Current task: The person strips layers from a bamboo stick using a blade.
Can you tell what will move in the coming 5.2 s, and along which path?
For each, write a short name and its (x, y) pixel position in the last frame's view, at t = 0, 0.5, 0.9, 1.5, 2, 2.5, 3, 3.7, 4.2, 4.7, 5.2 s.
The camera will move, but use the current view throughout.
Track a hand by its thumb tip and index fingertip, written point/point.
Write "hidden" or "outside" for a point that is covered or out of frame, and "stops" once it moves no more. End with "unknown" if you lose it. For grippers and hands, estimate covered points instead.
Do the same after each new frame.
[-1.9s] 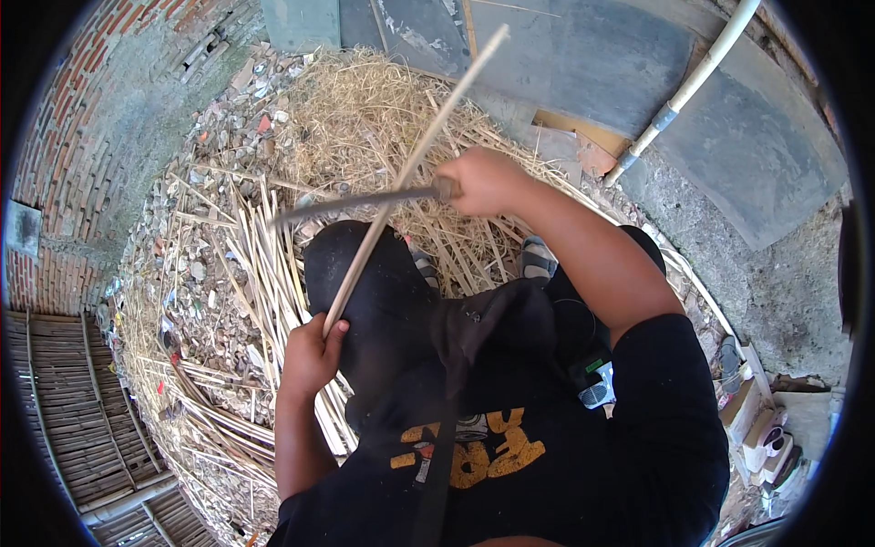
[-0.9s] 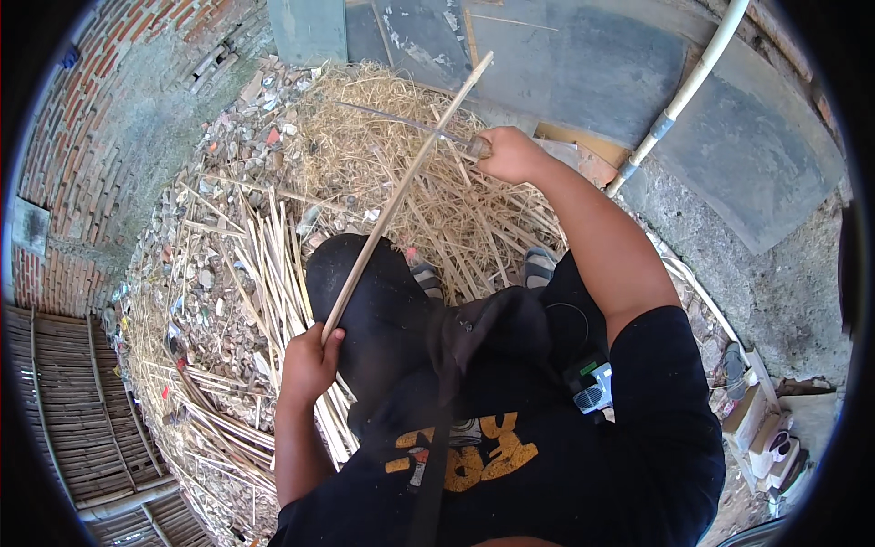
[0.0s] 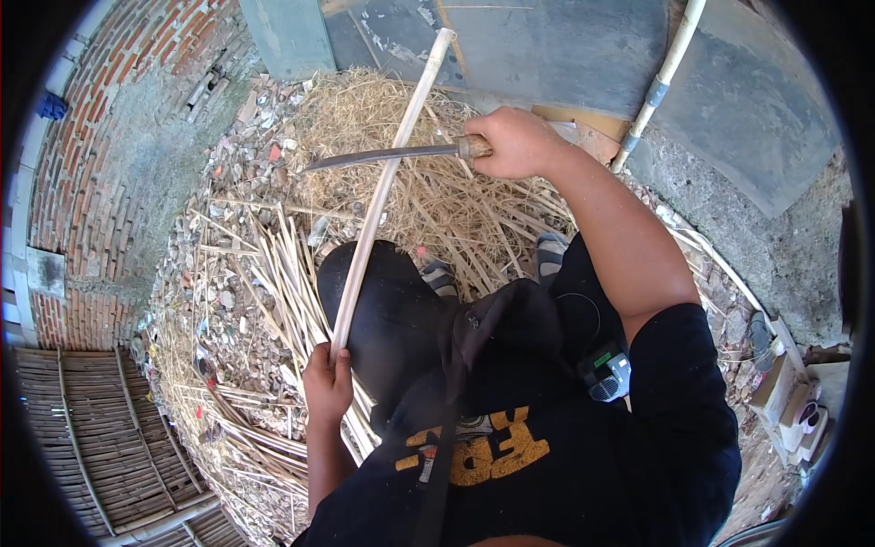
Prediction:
long bamboo strip: (380, 194) (388, 204) (409, 212) (398, 209) (389, 200) (395, 199) (393, 207) (388, 206) (393, 211) stops
machete with wooden handle: (401, 153) (375, 193) (392, 158) (382, 232) (386, 157) (386, 229) (372, 232) (362, 213) (365, 239) (367, 223) (375, 207)
left hand: (344, 348)/(339, 353) (355, 348)/(342, 367) (369, 350)/(352, 367) (369, 347)/(354, 366) (359, 344)/(352, 364) stops
right hand: (483, 163)/(478, 144) (459, 192)/(455, 180) (471, 181)/(467, 173) (465, 208)/(459, 198) (472, 174)/(464, 154) (472, 210)/(462, 193) (459, 207)/(452, 200) (449, 202)/(440, 194) (450, 207)/(438, 198) (456, 193)/(449, 188) (457, 197)/(450, 190)

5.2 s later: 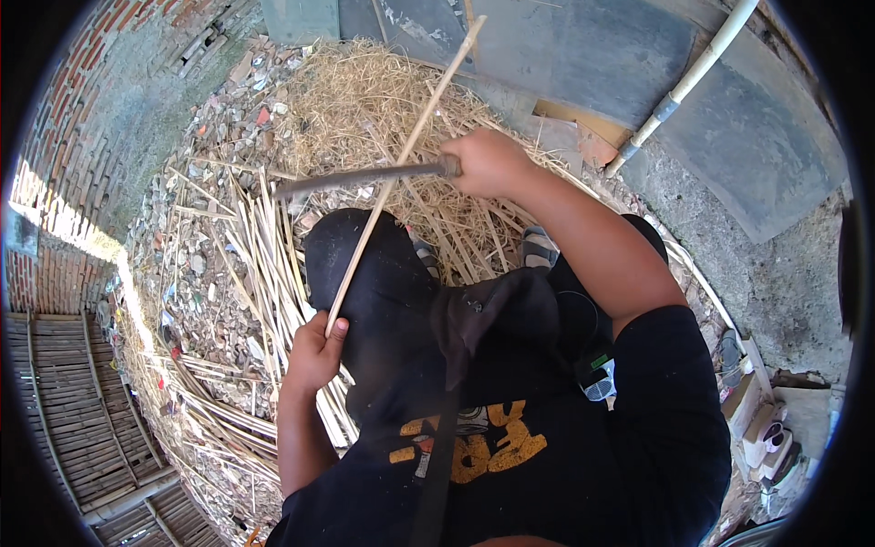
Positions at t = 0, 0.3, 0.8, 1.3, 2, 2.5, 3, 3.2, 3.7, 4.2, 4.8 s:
long bamboo strip: (392, 179) (381, 180) (391, 178) (389, 179) (393, 182) (395, 185) (401, 184) (398, 181) (380, 184) (378, 170) (374, 165)
machete with wooden handle: (372, 175) (360, 178) (366, 171) (405, 108) (385, 132) (372, 186) (380, 173) (462, 56) (473, 45) (540, 4) (408, 102)
left hand: (343, 316)/(333, 337) (338, 320)/(330, 339) (343, 320)/(332, 339) (343, 318)/(333, 339) (340, 325)/(326, 343) (339, 328)/(326, 345) (339, 327)/(325, 345) (339, 325)/(324, 344) (322, 343)/(314, 361) (327, 349)/(325, 355) (322, 344)/(320, 342)
right hand: (459, 175)/(452, 167) (452, 179)/(441, 170) (456, 170)/(446, 158) (474, 144)/(468, 129) (475, 150)/(465, 135) (465, 165)/(458, 152) (475, 153)/(470, 143) (508, 112)/(504, 103) (519, 103)/(517, 92) (541, 64)/(551, 64) (493, 131)/(488, 112)

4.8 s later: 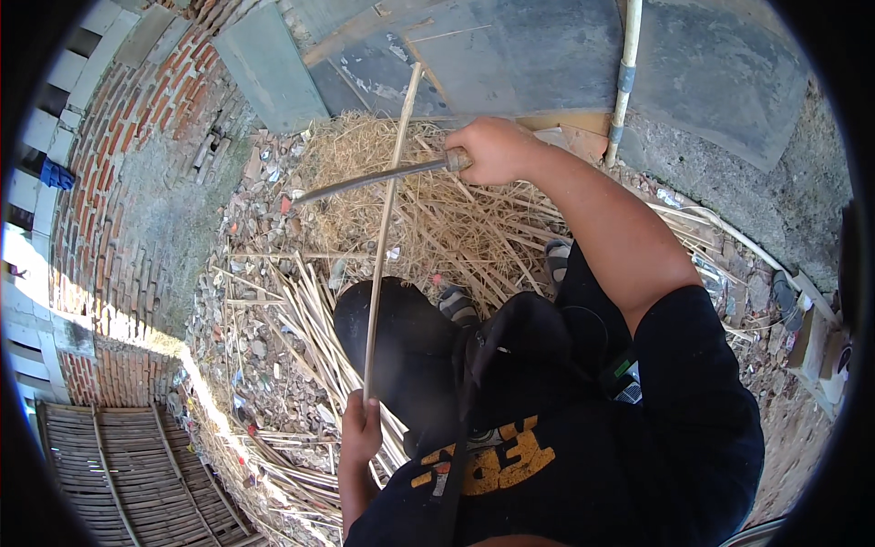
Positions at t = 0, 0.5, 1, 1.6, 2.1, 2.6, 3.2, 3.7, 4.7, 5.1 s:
long bamboo strip: (383, 232) (390, 239) (402, 244) (401, 248) (399, 247) (397, 241) (406, 245) (404, 233) (369, 237) (368, 240)
machete with wooden handle: (387, 174) (395, 223) (391, 244) (390, 185) (383, 190) (385, 194) (389, 217) (393, 162) (414, 92) (403, 157)
left hand: (373, 397)/(373, 396) (375, 392)/(372, 400) (381, 385)/(377, 396) (381, 378)/(374, 398) (379, 379)/(371, 398) (378, 377)/(374, 397) (378, 378)/(371, 397) (379, 376)/(372, 394) (359, 378)/(379, 398) (360, 377)/(381, 400)
right hand: (468, 173)/(459, 157) (471, 200)/(457, 191) (469, 215)/(458, 206) (464, 192)/(455, 186) (461, 194)/(453, 186) (464, 189)/(456, 182) (466, 192)/(460, 183) (474, 165)/(465, 154) (494, 111)/(490, 92) (477, 154)/(472, 134)

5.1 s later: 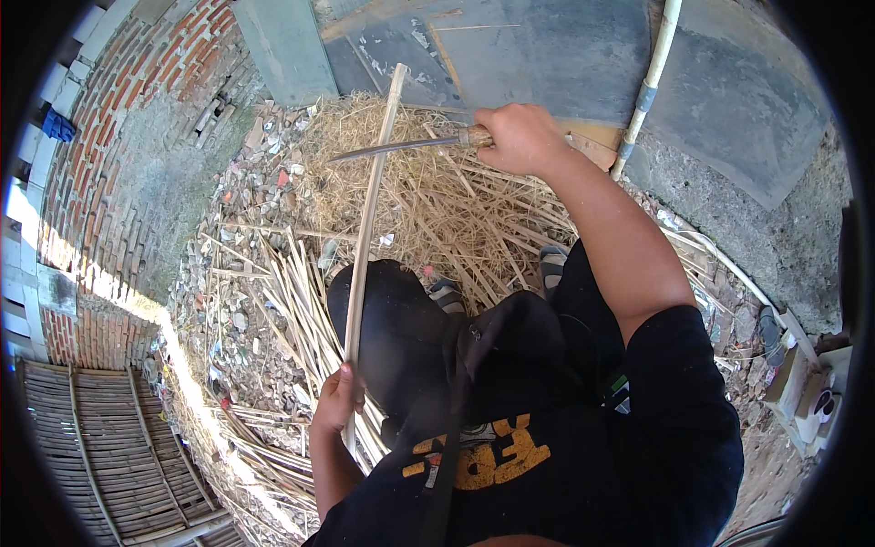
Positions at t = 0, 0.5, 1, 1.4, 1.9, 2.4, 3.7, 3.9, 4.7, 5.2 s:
long bamboo strip: (366, 223) (371, 237) (375, 227) (396, 226) (393, 226) (383, 229) (385, 223) (390, 222) (390, 222) (393, 246)
machete with wooden handle: (414, 144) (403, 178) (386, 201) (379, 186) (384, 173) (366, 212) (379, 166) (372, 266) (398, 145) (417, 129)
left hand: (343, 362)/(362, 387) (350, 369)/(355, 384) (360, 364)/(353, 375) (369, 354)/(362, 369) (372, 358)/(359, 374) (371, 357)/(359, 376) (371, 359)/(359, 375) (373, 361)/(361, 377) (370, 361)/(357, 376) (367, 387)/(356, 401)
right hand: (490, 150)/(487, 130) (476, 185)/(467, 163) (467, 201)/(459, 184) (458, 202)/(449, 193) (461, 197)/(453, 185) (448, 215)/(437, 204) (461, 187)/(455, 177) (452, 220)/(441, 211) (474, 163)/(463, 147) (488, 150)/(482, 138)

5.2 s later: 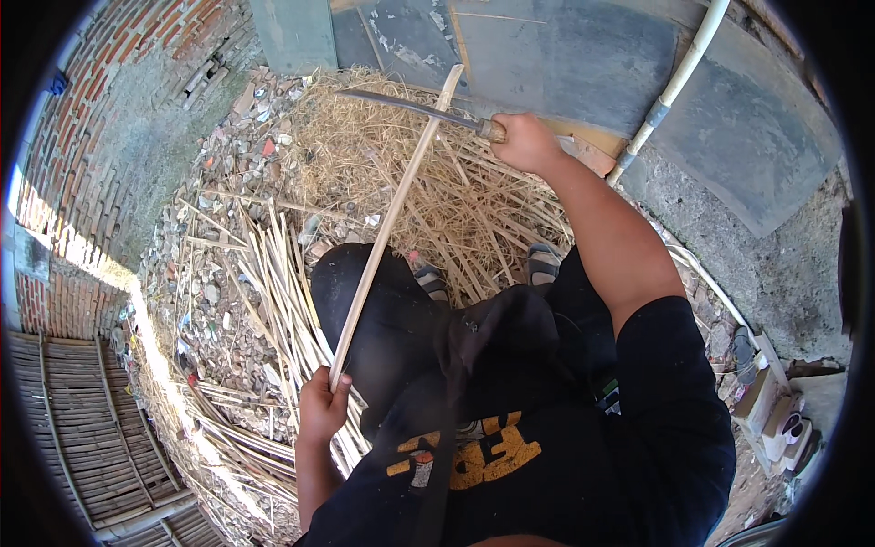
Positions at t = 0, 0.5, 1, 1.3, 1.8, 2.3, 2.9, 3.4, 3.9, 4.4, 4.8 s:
machete with wooden handle: (425, 109) (399, 149) (408, 134) (409, 136) (393, 196) (388, 215) (391, 179) (383, 162) (392, 144) (424, 104) (427, 108)
left hand: (349, 374)/(336, 389) (346, 365)/(341, 382) (339, 370)/(330, 389) (341, 366)/(337, 387) (347, 369)/(334, 387) (350, 366)/(337, 381) (351, 358)/(339, 375) (351, 358)/(337, 376) (352, 357)/(336, 374) stops
right hand: (496, 140)/(490, 128) (478, 173)/(471, 167) (491, 156)/(481, 144) (487, 159)/(479, 149) (485, 183)/(474, 175) (473, 190)/(463, 183) (471, 188)/(465, 177) (473, 178)/(466, 170) (478, 167)/(469, 155) (499, 139)/(494, 125) (494, 145)/(487, 138)

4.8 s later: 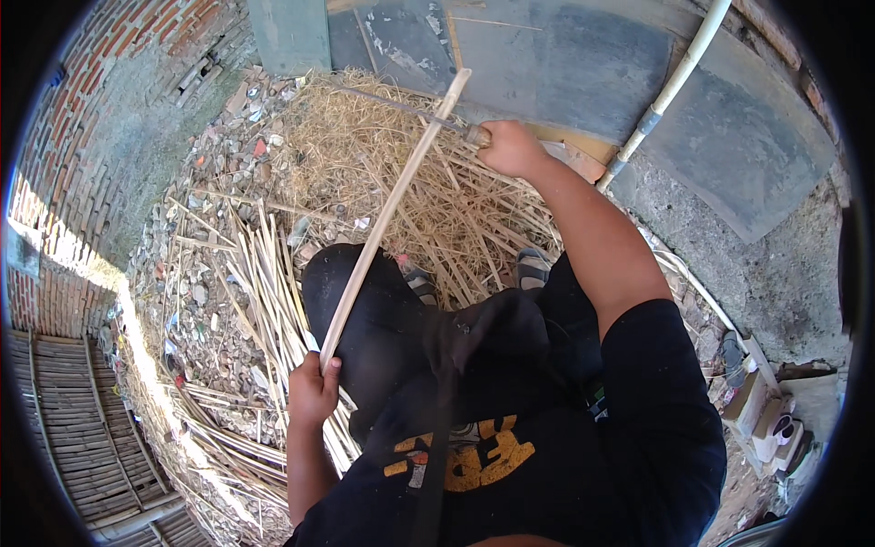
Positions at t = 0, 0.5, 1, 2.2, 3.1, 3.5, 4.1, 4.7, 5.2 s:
long bamboo strip: (383, 222) (381, 223) (380, 225) (383, 212) (382, 214) (373, 210) (358, 212) (380, 208) (375, 217)
machete with wooden handle: (418, 112) (440, 102) (437, 105) (469, 48) (471, 30) (452, 83) (381, 169) (382, 174) (366, 211)
left hand: (337, 357)/(323, 373) (335, 359)/(322, 374) (334, 361)/(319, 375) (328, 367)/(321, 378) (332, 370)/(325, 376) (333, 368)/(326, 378) (336, 354)/(333, 368) (345, 340)/(335, 357) (345, 341)/(332, 356)
right hand: (484, 150)/(477, 143) (503, 141)/(497, 123) (502, 145)/(493, 131) (497, 113)/(509, 106) (499, 100)/(503, 97) (480, 116)/(489, 100) (456, 181)/(456, 157) (448, 198)/(440, 182) (445, 211)/(441, 201)

